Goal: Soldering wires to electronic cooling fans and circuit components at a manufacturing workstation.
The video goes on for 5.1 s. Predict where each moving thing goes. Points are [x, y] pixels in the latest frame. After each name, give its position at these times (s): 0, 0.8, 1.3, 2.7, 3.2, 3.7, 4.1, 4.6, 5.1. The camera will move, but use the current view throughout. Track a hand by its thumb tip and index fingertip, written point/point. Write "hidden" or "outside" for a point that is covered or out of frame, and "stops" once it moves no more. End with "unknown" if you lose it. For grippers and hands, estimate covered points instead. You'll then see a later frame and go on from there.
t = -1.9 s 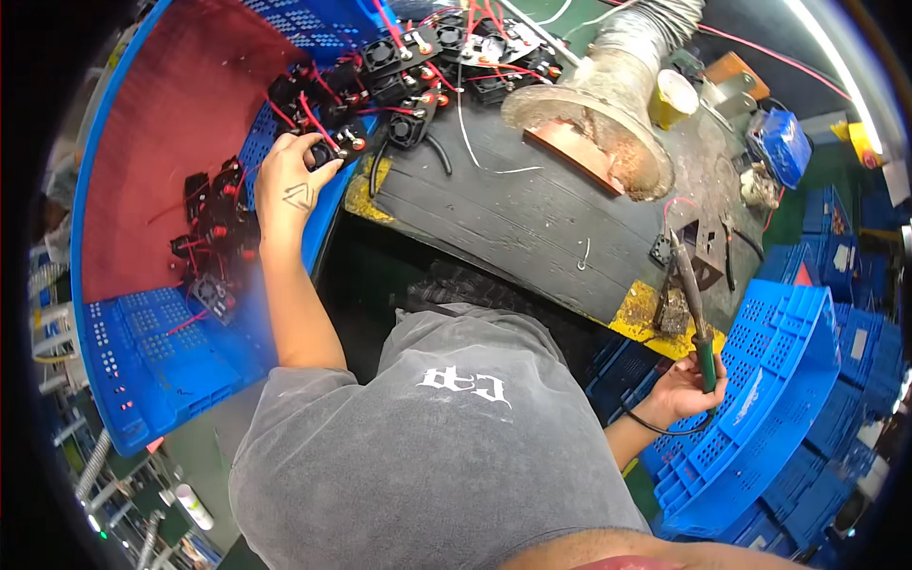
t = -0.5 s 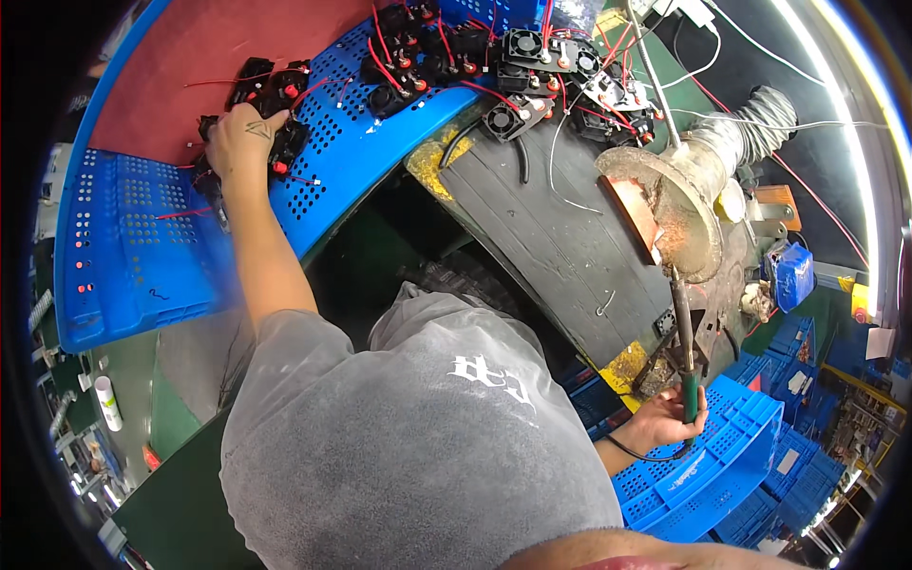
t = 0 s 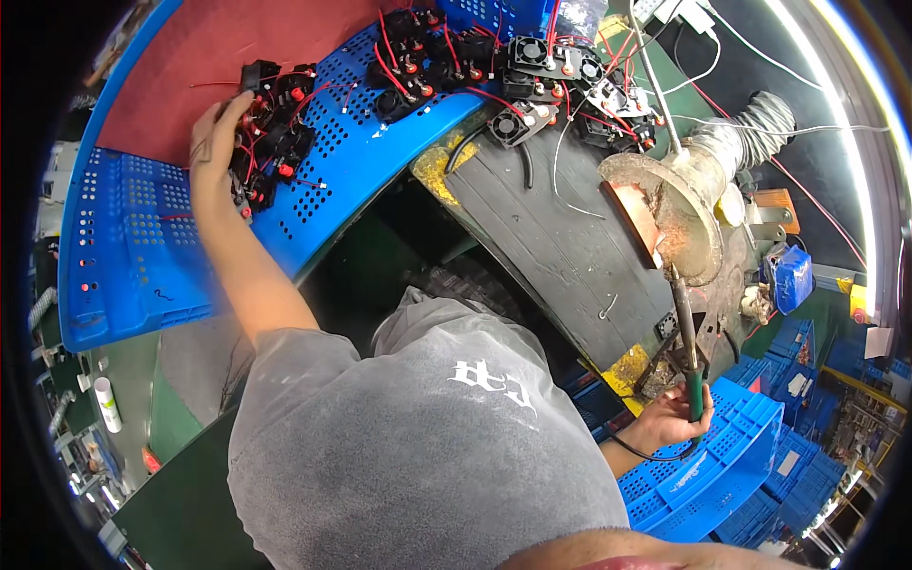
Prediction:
green-handled soldering iron: [688, 342] [683, 341] [681, 344] [670, 406] [669, 408] [668, 408] [669, 407] [668, 406] [658, 381]
black fan assembly with red wires: [271, 83] [191, 103] [242, 104] [626, 225] [639, 216] [639, 237] [629, 237] stops
silver solder wire: [556, 194] [556, 194] [556, 194] [556, 194] [556, 194] [556, 194] [556, 194] [556, 194] [566, 175]
left hand: [249, 95]/[248, 106] [178, 102]/[194, 93] [207, 116]/[248, 82] [617, 224]/[644, 207] [640, 222]/[645, 212] [626, 247]/[634, 245] [614, 256]/[610, 243] [615, 267]/[620, 257] [566, 210]/[575, 204]
right hand: [712, 411]/[706, 383] [708, 409]/[703, 382] [708, 412]/[702, 385] [666, 484]/[673, 455] [667, 483]/[674, 454] [665, 484]/[673, 453] [666, 482]/[673, 452] [666, 481]/[672, 450] [671, 456]/[671, 426]

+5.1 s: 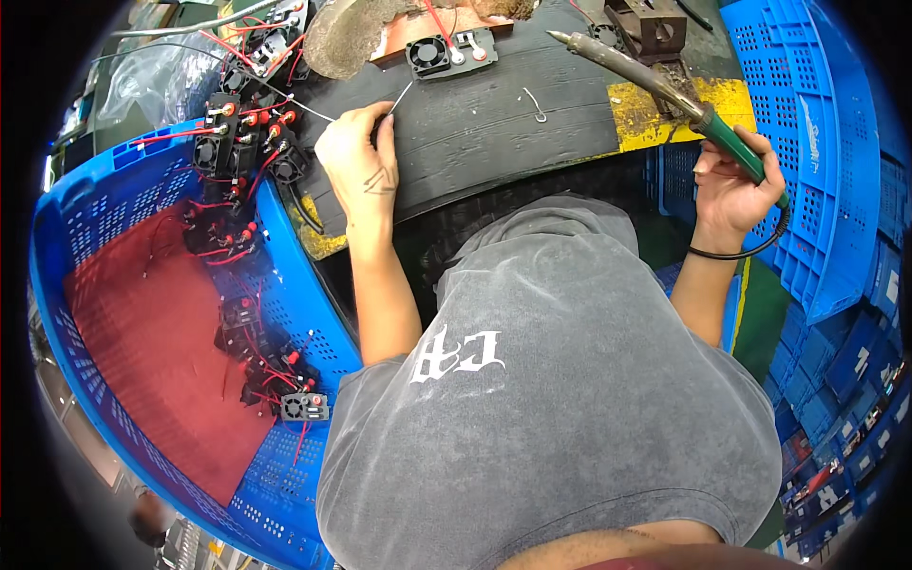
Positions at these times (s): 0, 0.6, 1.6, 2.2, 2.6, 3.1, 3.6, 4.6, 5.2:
green-handled soldering iron: [670, 95] [604, 73] hidden hidden [589, 60] [588, 60] [589, 57] [599, 58] [603, 56]
silver solder wire: [342, 123] [353, 103] [364, 95] [365, 95] [365, 95] [366, 96] [367, 89] [365, 102] [372, 85]
left hand: [393, 119]/[388, 107] [430, 84]/[426, 73] [441, 77]/[437, 65] unknown
right hand: [774, 157]/[737, 126] [713, 103]/[664, 80] unknown

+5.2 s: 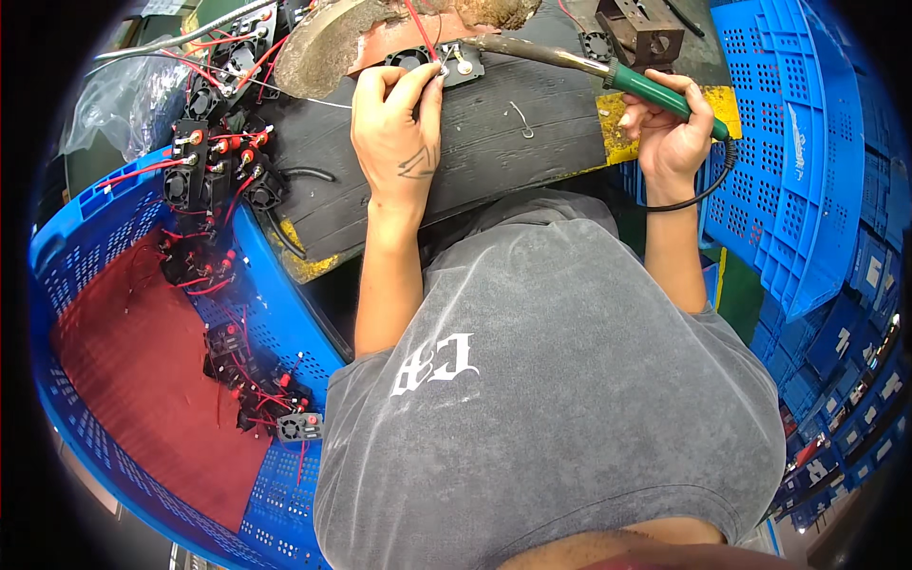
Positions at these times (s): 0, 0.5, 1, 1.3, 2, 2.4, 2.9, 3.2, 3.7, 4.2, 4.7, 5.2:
green-handled soldering iron: [593, 67] [587, 67] [585, 67] [585, 67] [586, 71] [587, 74] [588, 77] [587, 67] [586, 70] [584, 68] [609, 79] [687, 151]
silver solder wire: [351, 107] [351, 105] [352, 104] [351, 104] [353, 105] [354, 108] [356, 109] [336, 130] [309, 160] [303, 178] [320, 181] [326, 184]
right hand: [695, 88]/[647, 71] [687, 83]/[639, 69] [683, 80]/[635, 66] [683, 81]/[635, 67] [684, 85]/[636, 71] [685, 88]/[636, 74] [685, 89]/[636, 76] [686, 80]/[636, 66] [683, 82]/[634, 69] [680, 83]/[631, 69] [699, 113]/[658, 93] [731, 214]/[715, 189]

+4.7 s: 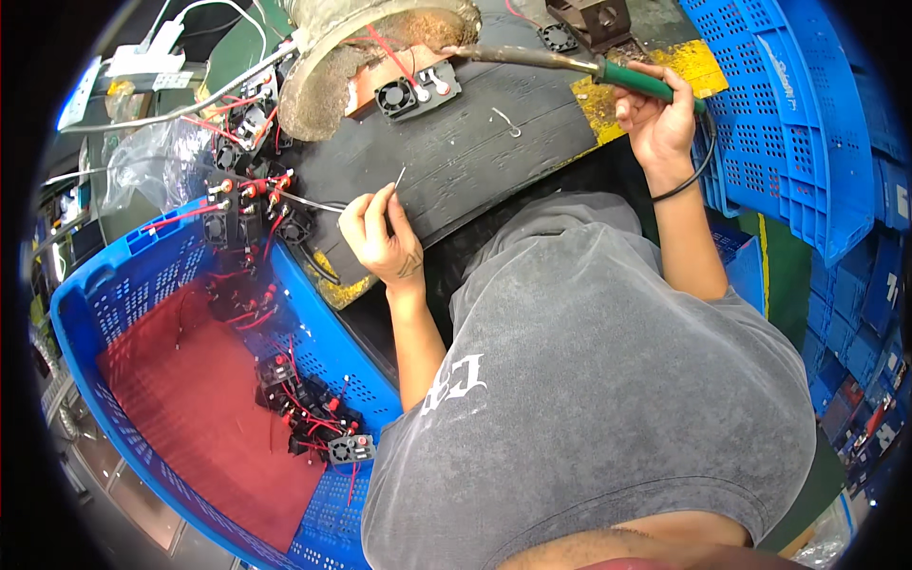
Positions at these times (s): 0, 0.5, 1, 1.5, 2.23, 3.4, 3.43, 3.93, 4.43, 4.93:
green-handled soldering iron: [577, 66] [679, 116] [688, 134] [688, 139] [687, 141] [680, 156] [681, 155] [683, 154] [685, 147] [691, 147]
silver solder wire: [339, 211] [345, 213] [344, 211] [344, 213] [379, 197] stops
left hand: [395, 198]/[389, 190] [397, 197]/[393, 190] [392, 193]/[389, 185] [385, 195]/[381, 185] [680, 279]/[680, 229] [707, 190]/[711, 208] [707, 189]/[710, 207] [706, 189]/[714, 206] [707, 187]/[707, 211] [711, 186]/[715, 212]
right hand: [670, 71]/[626, 65] [741, 167]/[717, 146] [741, 194]/[722, 171] [743, 194]/[721, 172] [735, 208]/[730, 182] [692, 229]/[702, 210] [693, 228]/[703, 210] [732, 213]/[709, 183] [709, 211]/[713, 181] [714, 209]/[722, 179]

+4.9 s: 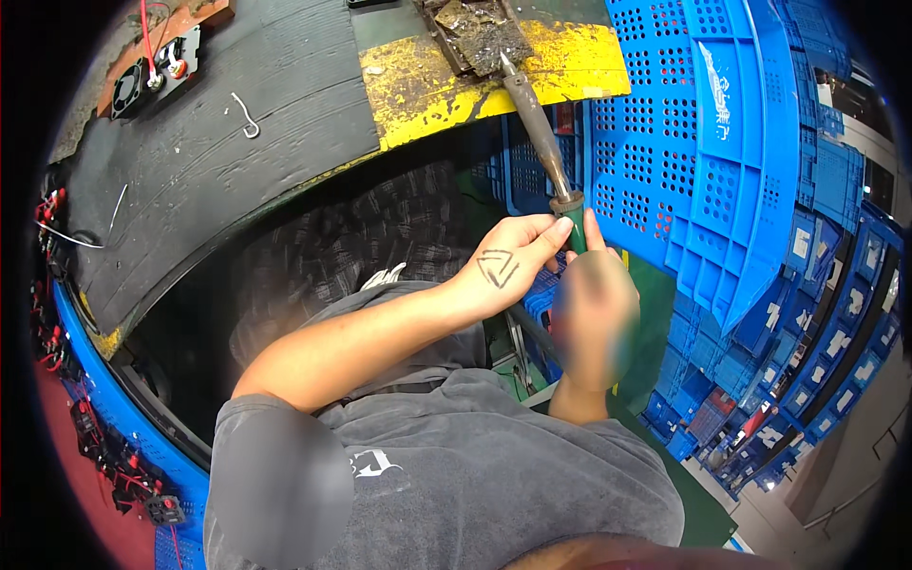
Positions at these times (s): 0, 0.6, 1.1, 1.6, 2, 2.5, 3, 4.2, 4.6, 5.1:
left hand: [571, 222]/[571, 257] [578, 224]/[581, 247] [575, 218]/[581, 247] [582, 230]/[581, 261] [578, 227]/[571, 248] [569, 224]/[564, 247] [570, 237]/[565, 250] [562, 226]/[547, 236] [562, 234]/[549, 246] [560, 228]/[552, 239]
right hand: [571, 252]/[591, 213] [574, 253]/[590, 217] [576, 252]/[588, 224] [576, 261]/[595, 232] [565, 255]/[591, 217] [563, 253]/[587, 215] [559, 262]/[582, 224] [587, 236]/[543, 217] stops

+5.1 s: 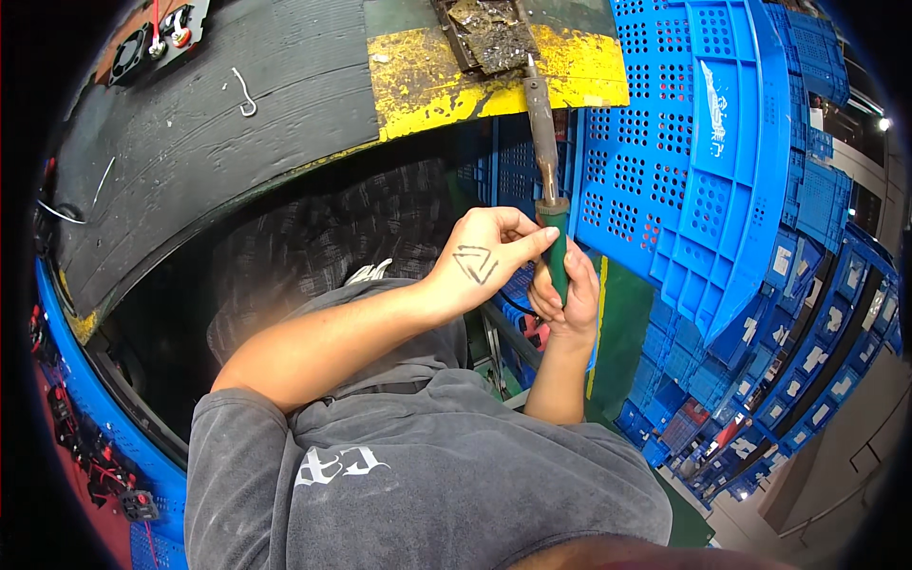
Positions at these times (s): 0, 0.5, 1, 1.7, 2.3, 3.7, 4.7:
green-handled soldering iron: [549, 171] [546, 168] [551, 166] [548, 164] [555, 163] [554, 186] [370, 130]
left hand: [551, 233]/[541, 243] [550, 230]/[543, 241] [556, 234]/[548, 243] [559, 230]/[555, 248] [565, 232]/[565, 252] [550, 277]/[533, 292] [200, 258]/[180, 226]
right hand: [574, 249]/[537, 227] [563, 249]/[548, 216] [551, 249]/[578, 212] [565, 249]/[569, 219] [565, 248]/[586, 221] [569, 278]/[561, 234] [376, 262]/[376, 225]

